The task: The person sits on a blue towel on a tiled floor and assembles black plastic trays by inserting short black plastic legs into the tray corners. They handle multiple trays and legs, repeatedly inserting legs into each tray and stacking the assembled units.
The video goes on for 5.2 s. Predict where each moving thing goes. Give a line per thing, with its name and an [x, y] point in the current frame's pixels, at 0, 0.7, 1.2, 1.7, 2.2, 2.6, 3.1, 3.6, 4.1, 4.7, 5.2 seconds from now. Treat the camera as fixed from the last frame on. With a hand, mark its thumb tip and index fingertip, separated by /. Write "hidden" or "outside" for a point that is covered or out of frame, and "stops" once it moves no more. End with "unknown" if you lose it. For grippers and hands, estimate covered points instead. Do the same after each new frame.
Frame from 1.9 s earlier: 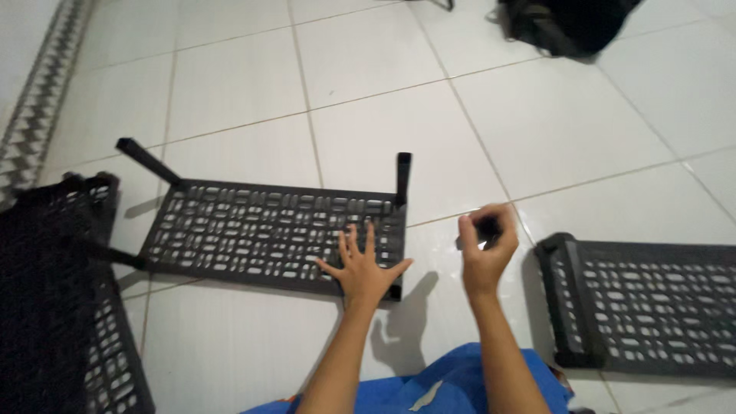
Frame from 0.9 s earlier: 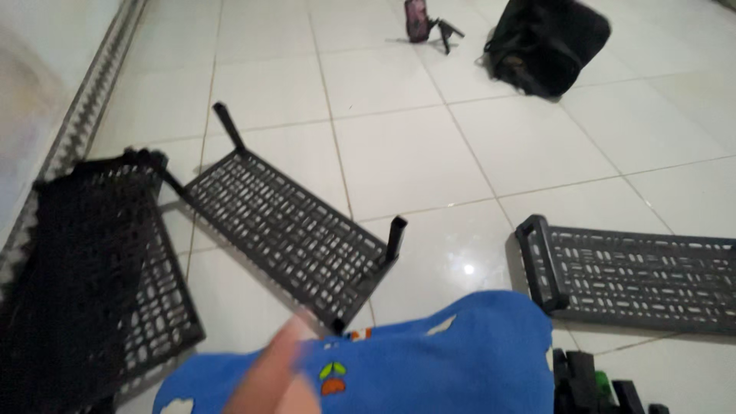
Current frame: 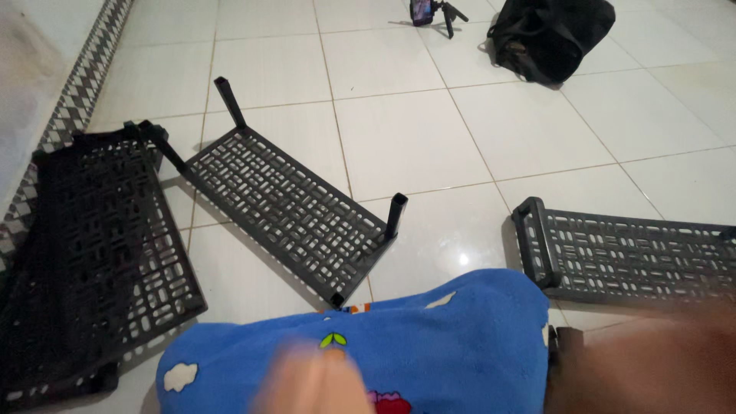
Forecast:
black perforated plastic tray: [285, 213] [306, 183] [316, 187] stops
short black plastic leg: [394, 216] [395, 209] [377, 248] [376, 255] [374, 255] [376, 251] [375, 251] [374, 256] [377, 256] [372, 242] [376, 247]
left hand: [362, 366]/[352, 332] [368, 265]/[370, 241] [376, 236]/[347, 213] [372, 232]/[354, 211] [364, 232]/[358, 210] [364, 233]/[359, 211] [365, 233]/[358, 210] [361, 232]/[356, 211] stops
right hand: [487, 167]/[508, 136] [388, 194]/[393, 205] [356, 243]/[370, 250] [357, 248]/[368, 257] [358, 246]/[368, 255] [359, 241]/[367, 249] [358, 244]/[368, 252] [357, 247]/[365, 254] [361, 250]/[368, 256] [355, 239]/[362, 245] [358, 241]/[367, 250]

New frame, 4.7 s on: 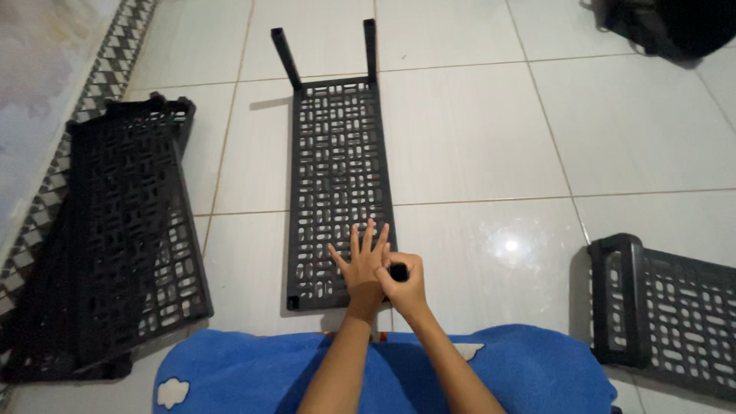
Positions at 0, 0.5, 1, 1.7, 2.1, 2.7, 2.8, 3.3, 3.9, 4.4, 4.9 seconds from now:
black perforated plastic tray: [339, 187] [339, 187] [339, 187] [339, 187] [339, 187] [361, 193] [363, 197] [352, 210] [356, 224] [318, 234] [323, 237]
short black plastic leg: [398, 273] [402, 278] [394, 282] [424, 270] [413, 269] [445, 275] [456, 276] [486, 296] outside hidden hidden
left hand: [388, 247]/[385, 224] [386, 246]/[384, 225] [386, 247]/[383, 224] [385, 247]/[382, 227] [398, 260]/[381, 223] [403, 295]/[393, 244] [381, 308]/[385, 254] [351, 293]/[357, 249] [342, 285]/[355, 259] [277, 248]/[284, 243] [412, 233]/[409, 239]
right hand: [378, 267]/[385, 275] [382, 269]/[391, 281] [379, 271]/[386, 279] [394, 259]/[400, 266] [390, 255]/[400, 271] [426, 255]/[433, 272] [438, 255]/[444, 274] [513, 266]/[510, 292] outside [631, 275]/[656, 237] [538, 255]/[539, 257]

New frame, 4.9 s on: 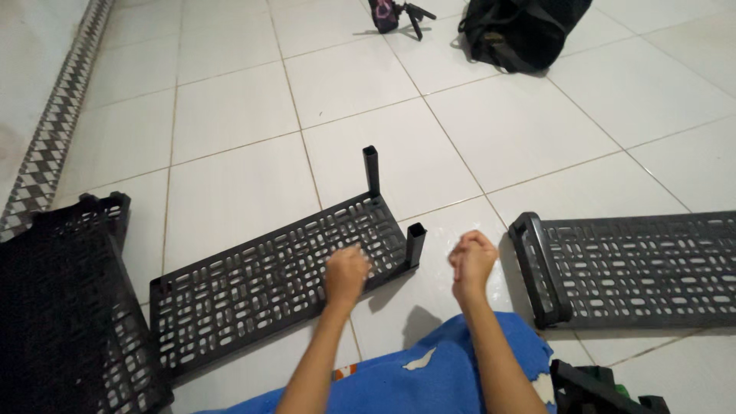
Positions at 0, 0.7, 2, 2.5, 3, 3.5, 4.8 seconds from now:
short black plastic leg: [414, 246] [420, 254] [415, 259] [416, 264] [417, 268] [419, 266] [420, 257]
left hand: [362, 253]/[362, 260] [396, 254]/[387, 232] [403, 250]/[398, 228] stops
right hand: [464, 242]/[463, 242] [396, 248]/[406, 267] [402, 244]/[400, 266] [403, 249]/[402, 271] [405, 254]/[404, 273] [406, 248]/[406, 271] [406, 246]/[407, 266]

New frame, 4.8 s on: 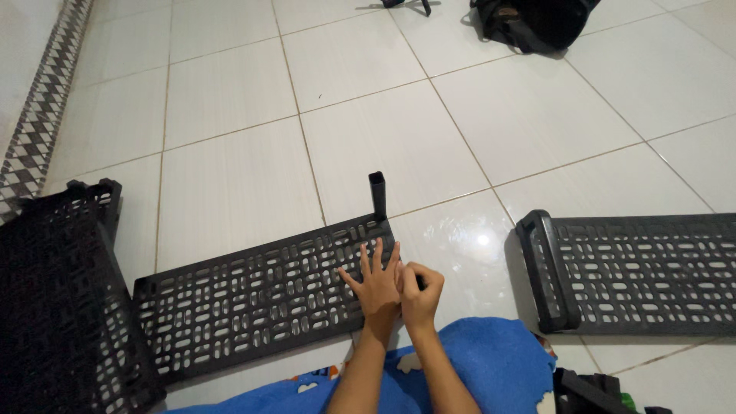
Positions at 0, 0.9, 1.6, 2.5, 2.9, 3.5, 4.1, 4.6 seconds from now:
black perforated plastic tray: [270, 299] [255, 311] [265, 259] stops
short black plastic leg: [419, 282] [575, 389] hidden hidden hidden hidden hidden hidden
short black plastic leg: [378, 195] [378, 195] [376, 292] [369, 304] [370, 301] [378, 304] [376, 304] [382, 298]
left hand: [401, 265]/[397, 242] [413, 302]/[400, 260] [349, 303]/[345, 289] [347, 288]/[334, 266] [350, 291]/[337, 268] stops
right hand: [403, 266]/[403, 289] [567, 382]/[592, 385] [348, 310]/[353, 300] [338, 300]/[347, 311] [340, 295]/[352, 311] [346, 300]/[360, 318] [343, 296]/[355, 315] [350, 295]/[359, 314]

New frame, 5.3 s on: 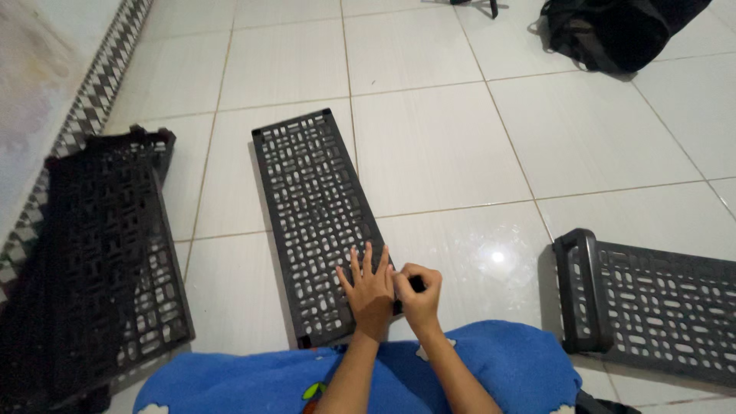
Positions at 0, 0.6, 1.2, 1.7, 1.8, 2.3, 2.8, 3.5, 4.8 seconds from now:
black perforated plastic tray: [319, 222] [319, 222] [311, 230] [306, 243] [309, 242] [299, 239] [307, 241] [293, 242] [302, 275]
black perforated plastic tray: [115, 262] [115, 262] [115, 262] [115, 262] [115, 262] [115, 262] [115, 262] [115, 262] [152, 280]
black perforated plastic tray: hidden hidden hidden hidden hidden [29, 320] [29, 320] [29, 320] [65, 321]
short black plastic leg: [416, 284] [420, 282] [706, 394] outside hidden hidden hidden hidden hidden
left hand: [389, 269]/[383, 247] [390, 268]/[383, 247] [374, 286]/[364, 260] [287, 310]/[278, 305] [293, 313]/[296, 317] [296, 318]/[300, 329] [304, 324]/[303, 324] [285, 327]/[282, 326] [67, 409]/outside
right hand: [391, 272]/[397, 290] [396, 271]/[401, 287] outside outside outside [334, 378]/[341, 371] [353, 350]/[352, 350] [362, 341]/[361, 330] [239, 328]/[240, 341]

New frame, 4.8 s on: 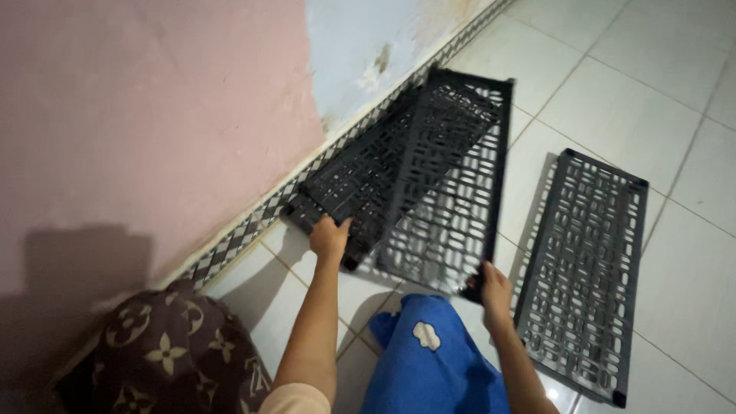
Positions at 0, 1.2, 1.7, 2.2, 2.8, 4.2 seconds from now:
black perforated plastic tray: [584, 270] [584, 270] [584, 270] [584, 270] [548, 234] [496, 188]
black perforated plastic tray: [446, 184] [573, 239] [612, 186] [612, 186] [572, 177] [539, 134]
black perforated plastic tray: [379, 167] [680, 223] outside [617, 219] [630, 167] [630, 167]
black perforated plastic tray: [343, 178] [343, 178] [343, 178] [343, 178] [382, 142] [704, 353]
left hand: [348, 220]/[333, 224] [440, 273]/[447, 248] [477, 281]/[476, 235] [434, 235]/[431, 221] [312, 190]/[302, 198] [476, 271]/[484, 276]
right hand: [488, 264]/[475, 271] [596, 334]/[578, 336] [588, 273]/[588, 268] [538, 255]/[538, 257] [550, 280]/[558, 278] outside

